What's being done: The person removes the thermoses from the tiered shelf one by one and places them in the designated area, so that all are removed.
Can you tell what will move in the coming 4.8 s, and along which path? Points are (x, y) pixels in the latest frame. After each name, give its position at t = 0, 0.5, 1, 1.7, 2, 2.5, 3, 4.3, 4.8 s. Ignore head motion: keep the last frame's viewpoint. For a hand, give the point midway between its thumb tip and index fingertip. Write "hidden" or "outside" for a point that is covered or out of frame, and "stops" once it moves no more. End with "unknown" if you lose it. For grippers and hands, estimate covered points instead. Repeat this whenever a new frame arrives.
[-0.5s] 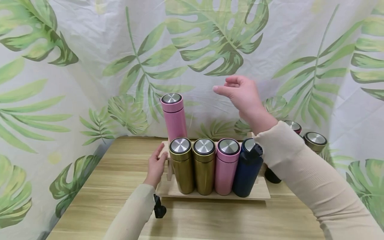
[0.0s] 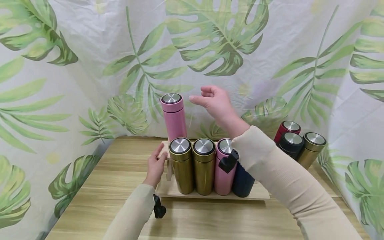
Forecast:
pink thermos: (175, 120) (175, 120) (175, 120) (175, 120) (176, 120) (179, 119) (183, 115) (220, 109) (242, 110)
right hand: (188, 93) (172, 98) (165, 101) (164, 101) (164, 102) (169, 100) (174, 95) (214, 83) (238, 82)

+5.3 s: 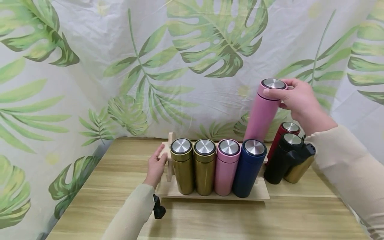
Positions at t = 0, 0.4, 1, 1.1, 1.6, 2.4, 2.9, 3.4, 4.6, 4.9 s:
pink thermos: (263, 115) (277, 124) (292, 143) (295, 145) (306, 158) (303, 172) (301, 172) stops
left hand: (159, 148) (159, 149) (159, 148) (159, 148) (158, 148) (158, 148) (158, 148) (158, 148) (147, 127) (151, 128)
right hand: (261, 88) (276, 99) (298, 119) (303, 121) (315, 136) (311, 156) (304, 156) (303, 157) (313, 145) (291, 154)

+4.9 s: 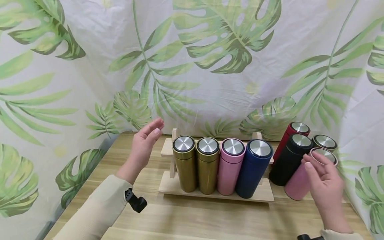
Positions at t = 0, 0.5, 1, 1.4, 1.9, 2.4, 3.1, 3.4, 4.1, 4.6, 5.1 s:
gold thermos: (187, 165) (187, 165) (187, 165) (186, 164) (187, 164) (183, 165) (166, 152) (156, 148) (143, 138) (147, 137) (149, 136)
left hand: (153, 125) (162, 140) (172, 149) (177, 150) (179, 153) (176, 154) (158, 138) (148, 132) (134, 126) (136, 123) (139, 123)
right hand: (300, 157) (275, 172) (261, 184) stops

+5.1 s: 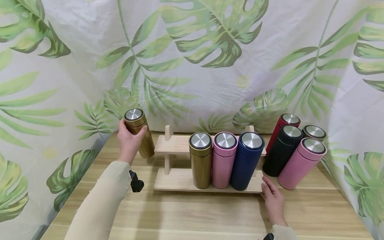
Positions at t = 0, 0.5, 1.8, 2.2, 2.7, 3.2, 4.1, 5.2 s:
gold thermos: (201, 161) (201, 161) (201, 161) (201, 161) (201, 161) (201, 161) (201, 162) (186, 155)
left hand: (130, 122) (130, 127) (128, 116) (138, 108) (168, 129) (187, 142) (196, 144) (180, 135)

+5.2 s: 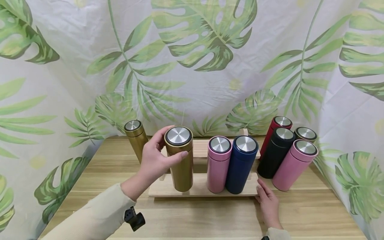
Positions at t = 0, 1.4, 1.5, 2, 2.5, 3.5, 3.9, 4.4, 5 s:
gold thermos: (181, 160) (124, 152) stops
left hand: (174, 140) (109, 129) (107, 130) (107, 136) (108, 138) (108, 139) (105, 135) (115, 122) (155, 124)

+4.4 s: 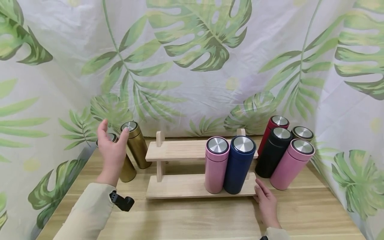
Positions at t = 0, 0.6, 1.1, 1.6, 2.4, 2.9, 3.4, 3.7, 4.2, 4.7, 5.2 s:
pink thermos: (215, 165) (215, 165) (215, 165) (215, 165) (216, 165) (215, 165) (203, 164) (194, 164) (175, 163) (149, 162) (129, 159)
left hand: (111, 123) (152, 125) (182, 138) (202, 148) (211, 154) (210, 154) (199, 151) (189, 149) (167, 147) (139, 145) (118, 145)

